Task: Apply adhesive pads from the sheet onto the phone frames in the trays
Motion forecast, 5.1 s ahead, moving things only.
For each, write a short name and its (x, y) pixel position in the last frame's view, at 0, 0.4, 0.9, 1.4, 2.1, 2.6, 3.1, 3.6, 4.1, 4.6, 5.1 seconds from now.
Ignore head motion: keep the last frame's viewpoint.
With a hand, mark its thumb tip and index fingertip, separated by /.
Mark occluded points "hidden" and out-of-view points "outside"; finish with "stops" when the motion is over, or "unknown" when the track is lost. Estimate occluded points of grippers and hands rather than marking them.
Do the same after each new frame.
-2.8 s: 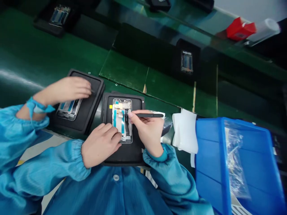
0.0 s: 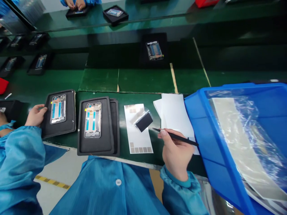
black tweezers: (176, 137) (172, 135) (172, 136) (162, 133) (157, 131) (156, 131) (151, 124) (108, 106) (101, 105) stops
clear film with black adhesive strips: (144, 121) (144, 121) (143, 125) (139, 126) (138, 126) (137, 126) (138, 128) (138, 125) (139, 122) stops
left hand: (50, 103)/(47, 107) (118, 117)/(115, 111) (135, 122)/(137, 121) (136, 123)/(136, 123) (133, 122)/(134, 124) (131, 123)/(133, 124) (124, 124)/(124, 117) (95, 136)/(96, 132) (90, 125)/(91, 121) (90, 122)/(90, 116) (90, 122)/(90, 116)
right hand: (161, 129)/(164, 129) (158, 129)/(160, 127) (154, 129)/(157, 127) (146, 128)/(149, 125) (142, 125)/(145, 123) (140, 126)/(143, 123) (136, 121)/(140, 119) (96, 109)/(101, 109) (91, 109)/(96, 109) stops

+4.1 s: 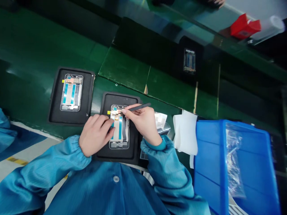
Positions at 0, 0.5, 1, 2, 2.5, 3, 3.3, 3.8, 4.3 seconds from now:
black tweezers: (136, 108) (135, 108) (135, 108) (165, 159) (165, 162) (171, 164) (192, 172) (165, 152) (150, 132)
small gray adhesive pad: hidden hidden hidden hidden hidden hidden (161, 159) (136, 146) (126, 129)
left hand: (114, 128)/(114, 122) (112, 123)/(113, 115) (113, 123)/(113, 115) (150, 147)/(146, 146) (147, 149)/(144, 145) (147, 148)/(143, 146) (161, 157)/(160, 152) (136, 144)/(134, 147) (110, 126)/(112, 122)
right hand: (122, 109)/(124, 110) (121, 110)/(124, 111) (121, 110)/(123, 111) (154, 155)/(156, 153) (155, 157)/(155, 156) (158, 158)/(159, 157) (172, 163)/(177, 163) (148, 148)/(151, 145) (133, 127)/(136, 127)

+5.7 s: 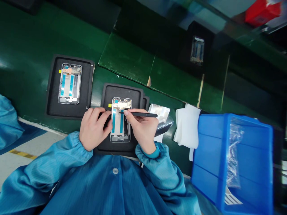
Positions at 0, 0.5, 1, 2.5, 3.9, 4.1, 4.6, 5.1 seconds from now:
black tweezers: (141, 114) (140, 114) (140, 114) (146, 117) (180, 150) (189, 153) (195, 158) (214, 162)
black tray with phone frame: (121, 121) (121, 121) (121, 121) (121, 121) (64, 83) (67, 83) stops
clear film with black adhesive strips: (163, 128) (163, 128) (163, 128) (163, 128) (163, 128) (163, 128) (165, 131) (170, 135)
left hand: (110, 119)/(110, 112) (110, 119)/(110, 112) (110, 119)/(111, 112) (111, 121)/(121, 112) (54, 72)/(42, 65) (101, 90)/(100, 78) (162, 132)/(163, 120) (178, 134)/(173, 132)
right hand: (125, 111)/(127, 110) (125, 111)/(127, 111) (124, 111)/(126, 111) (131, 112)/(133, 111) (167, 144)/(171, 141) (177, 145)/(180, 143) (185, 151)/(187, 149) (200, 152)/(205, 152)

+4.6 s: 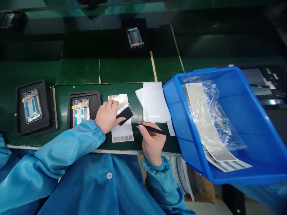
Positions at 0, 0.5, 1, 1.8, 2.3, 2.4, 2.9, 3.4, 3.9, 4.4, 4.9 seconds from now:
black tweezers: (149, 128) (156, 124) (151, 124) (142, 116) (98, 105) (94, 103) (89, 101) (88, 101) (89, 102) (92, 101) (137, 132)
clear film with black adhesive strips: (125, 115) (126, 116) (126, 121) (115, 116) (114, 116) stops
left hand: (123, 117)/(118, 106) (130, 112)/(128, 113) (128, 116)/(127, 118) (112, 113)/(113, 102) (85, 134)/(86, 132) (84, 132)/(87, 131) (77, 120)/(79, 117) (77, 115)/(78, 110) (77, 115)/(78, 109) (78, 116)/(81, 107) (103, 128)/(108, 123)
right hand: (139, 125)/(142, 123) (143, 120)/(146, 118) (137, 120)/(140, 117) (129, 113)/(133, 112) (87, 107)/(92, 105) (82, 105)/(87, 104) (78, 103)/(83, 103) (79, 103)/(83, 104) (80, 104)/(84, 104) (83, 101)/(86, 101) (126, 131)/(129, 129)

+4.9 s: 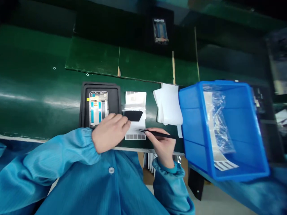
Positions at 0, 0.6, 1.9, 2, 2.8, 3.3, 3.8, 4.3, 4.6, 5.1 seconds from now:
black tweezers: (158, 134) (156, 144) (154, 139) (145, 135) (120, 110) (113, 107) stops
small gray adhesive pad: hidden hidden (129, 136) (120, 134) (101, 112) (97, 108) stops
left hand: (126, 128)/(128, 122) (133, 136)/(138, 131) (127, 135)/(128, 137) (119, 133)/(119, 135) (100, 132)/(98, 129) (96, 124)/(96, 120) (96, 123)/(95, 120) (95, 123)/(96, 120) (96, 123)/(95, 120) (93, 117)/(96, 107)
right hand: (145, 131)/(148, 129) (145, 141)/(146, 139) (138, 136)/(142, 134) (130, 134)/(134, 131) (106, 109)/(110, 108) (100, 107)/(104, 107) stops

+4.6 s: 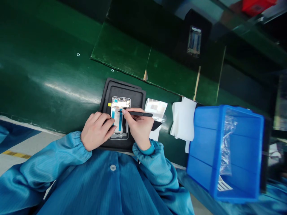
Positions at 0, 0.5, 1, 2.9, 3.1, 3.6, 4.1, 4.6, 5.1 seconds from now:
black tweezers: (137, 113) (136, 113) (150, 125) (181, 143) (182, 142) (194, 144) (194, 145) (189, 144) (185, 135)
black tray with phone frame: (122, 119) (122, 119) (122, 119) hidden (79, 87) stops
clear film with black adhesive strips: (157, 125) (157, 125) (157, 125) (157, 125) (157, 125) (161, 127) (163, 128) (159, 129) (151, 131)
left hand: (115, 126)/(114, 122) (113, 118)/(117, 108) (113, 118)/(119, 111) unknown
right hand: (123, 110)/(125, 110) (123, 110)/(124, 110) (136, 119)/(139, 118) (170, 137)/(170, 135) (172, 136)/(172, 135) (183, 136)/(184, 135) (180, 137)/(184, 135) (175, 134)/(178, 134) (171, 127)/(173, 126)

